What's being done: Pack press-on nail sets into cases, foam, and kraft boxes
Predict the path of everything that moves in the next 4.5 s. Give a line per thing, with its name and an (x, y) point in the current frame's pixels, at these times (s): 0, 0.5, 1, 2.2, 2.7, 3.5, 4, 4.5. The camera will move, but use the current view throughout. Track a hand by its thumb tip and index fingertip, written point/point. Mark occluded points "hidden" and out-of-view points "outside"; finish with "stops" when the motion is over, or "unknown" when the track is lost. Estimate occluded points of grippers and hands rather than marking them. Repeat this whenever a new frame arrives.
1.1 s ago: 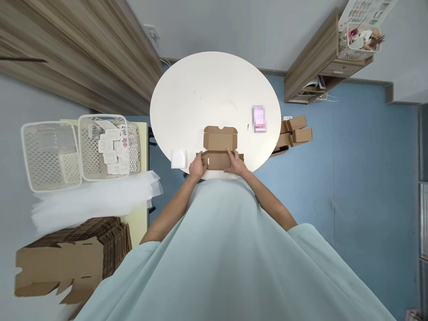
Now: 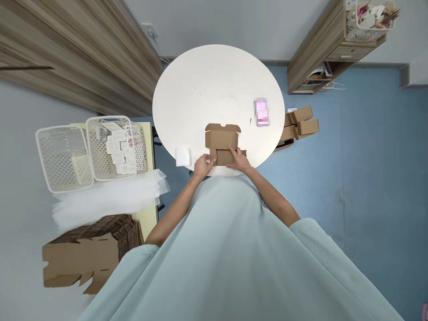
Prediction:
kraft cardboard mailer box: (223, 149) (221, 149) (219, 148) (217, 140) (217, 142) (216, 141) (215, 136) (215, 136)
white foam-wrapped nail case: (183, 156) (183, 156) (183, 156) (183, 156) (183, 156) (187, 155) (208, 149) (218, 151)
left hand: (213, 160)/(210, 157) (210, 163)/(209, 163) (207, 164)/(207, 164) (206, 156)/(206, 157) (207, 156)/(206, 158) (187, 161)/(180, 158) (203, 153)/(202, 147) (213, 151)/(208, 143)
right hand: (227, 167)/(229, 146) (227, 167)/(227, 146) (244, 156)/(244, 156) (234, 149)/(234, 151) (232, 150)/(233, 153) (229, 152)/(230, 157) (217, 151)/(216, 139) (225, 147)/(225, 149)

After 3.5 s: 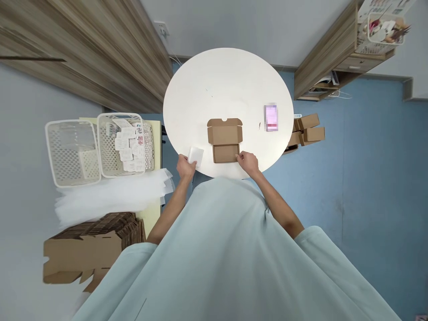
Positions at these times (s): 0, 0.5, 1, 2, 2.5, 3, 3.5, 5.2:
kraft cardboard mailer box: (225, 144) (226, 139) (226, 139) (226, 143) (226, 143) (228, 147) (228, 150) (229, 153)
white foam-wrapped nail case: (195, 156) (220, 152) (228, 153) (226, 153) (226, 153) hidden hidden hidden
left hand: (194, 162)/(188, 159) (213, 155)/(212, 148) (221, 153)/(217, 145) (210, 136)/(200, 128) (216, 135)/(207, 122) (219, 154)/(216, 139) (214, 161)/(216, 152) (217, 162)/(217, 158)
right hand: (238, 155)/(238, 160) (227, 154)/(227, 142) (234, 150)/(234, 152) (242, 135)/(248, 132) (235, 132)/(243, 123) (240, 154)/(238, 141) (241, 160)/(239, 152) (241, 163)/(240, 160)

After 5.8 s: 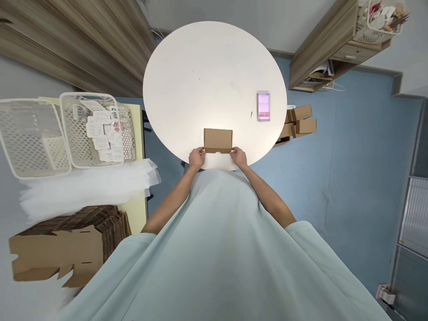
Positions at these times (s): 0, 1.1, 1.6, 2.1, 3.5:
kraft cardboard mailer box: (218, 141) (220, 149) (220, 149) (221, 154) (265, 173)
left hand: (204, 152)/(204, 147) (209, 150)/(206, 143) (210, 151)/(207, 146) (209, 157)/(207, 151) (250, 181)/(249, 173)
right hand: (232, 152)/(231, 148) (230, 151)/(231, 143) (231, 150)/(230, 144) (232, 153)/(233, 149) (278, 184)/(275, 174)

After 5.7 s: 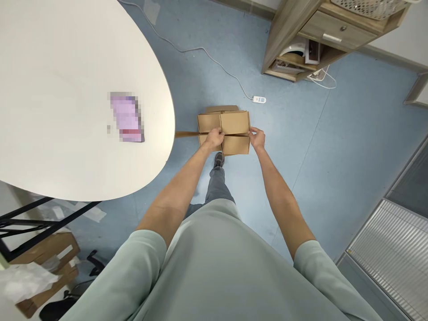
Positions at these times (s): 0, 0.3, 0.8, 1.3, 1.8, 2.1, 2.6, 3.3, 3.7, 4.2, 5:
left hand: (224, 133)/(225, 133) (216, 136)/(219, 134) (158, 191)/(169, 182) (2, 274)/(31, 249) outside outside outside outside outside outside outside
right hand: (247, 130)/(248, 128) (249, 132)/(251, 131) (203, 171)/(207, 159) (30, 265)/(57, 236) outside outside outside outside outside outside outside

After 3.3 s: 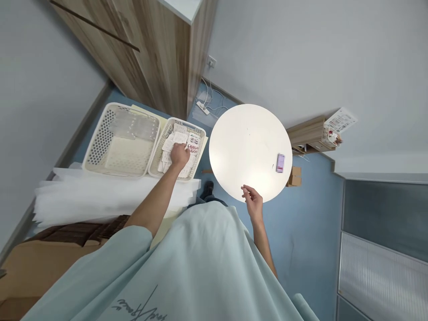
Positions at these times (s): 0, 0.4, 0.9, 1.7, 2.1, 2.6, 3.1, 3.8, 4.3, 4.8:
card of pink press-on nails: (193, 149) (192, 149) (193, 149) (273, 183) (284, 187) (277, 183) (272, 181) (276, 184) (279, 181) (281, 187)
left hand: (187, 150)/(187, 146) (191, 147)/(190, 146) (189, 147)/(186, 145) (260, 178)/(249, 174) (274, 183)/(267, 178) (272, 181)/(258, 168) (260, 176)/(250, 168) (274, 187)/(263, 168) (269, 180)/(257, 166) (270, 180)/(256, 171)
right hand: (244, 188)/(242, 186) (247, 192)/(244, 189) (253, 186)/(248, 183) (270, 183)/(261, 185) (277, 186)/(267, 191) (265, 187)/(263, 187) (267, 182)/(262, 186) (266, 185)/(259, 187) (269, 185)/(263, 188) (279, 186)/(266, 188)

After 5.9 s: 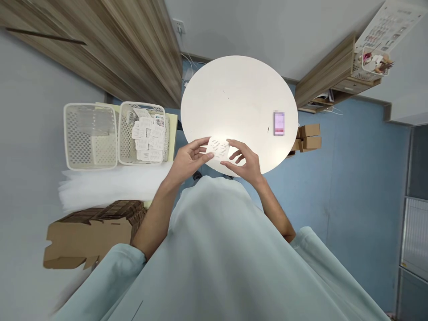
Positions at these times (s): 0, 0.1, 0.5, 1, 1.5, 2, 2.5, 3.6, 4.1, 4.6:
card of pink press-on nails: (218, 149) (220, 148) (222, 151) (221, 149) (208, 146) (206, 146) stops
clear plastic nail case: hidden hidden hidden hidden hidden hidden hidden (111, 123) (119, 137) (193, 138)
left hand: (218, 156)/(214, 139) (222, 162)/(215, 136) (223, 152)/(218, 150) (222, 145)/(214, 151) (191, 144)/(192, 144) (164, 151)/(169, 149) (102, 156)/(110, 154) (75, 170)/(89, 167) (105, 145)/(121, 143) (189, 139)/(187, 135)
right hand: (220, 162)/(226, 145) (223, 158)/(229, 145) (230, 151)/(230, 148) (222, 158)/(223, 130) (209, 152)/(204, 134) (199, 149)/(200, 133) (127, 141)/(129, 135) (104, 129)/(115, 128) (120, 139)/(141, 141) (199, 140)/(206, 143)

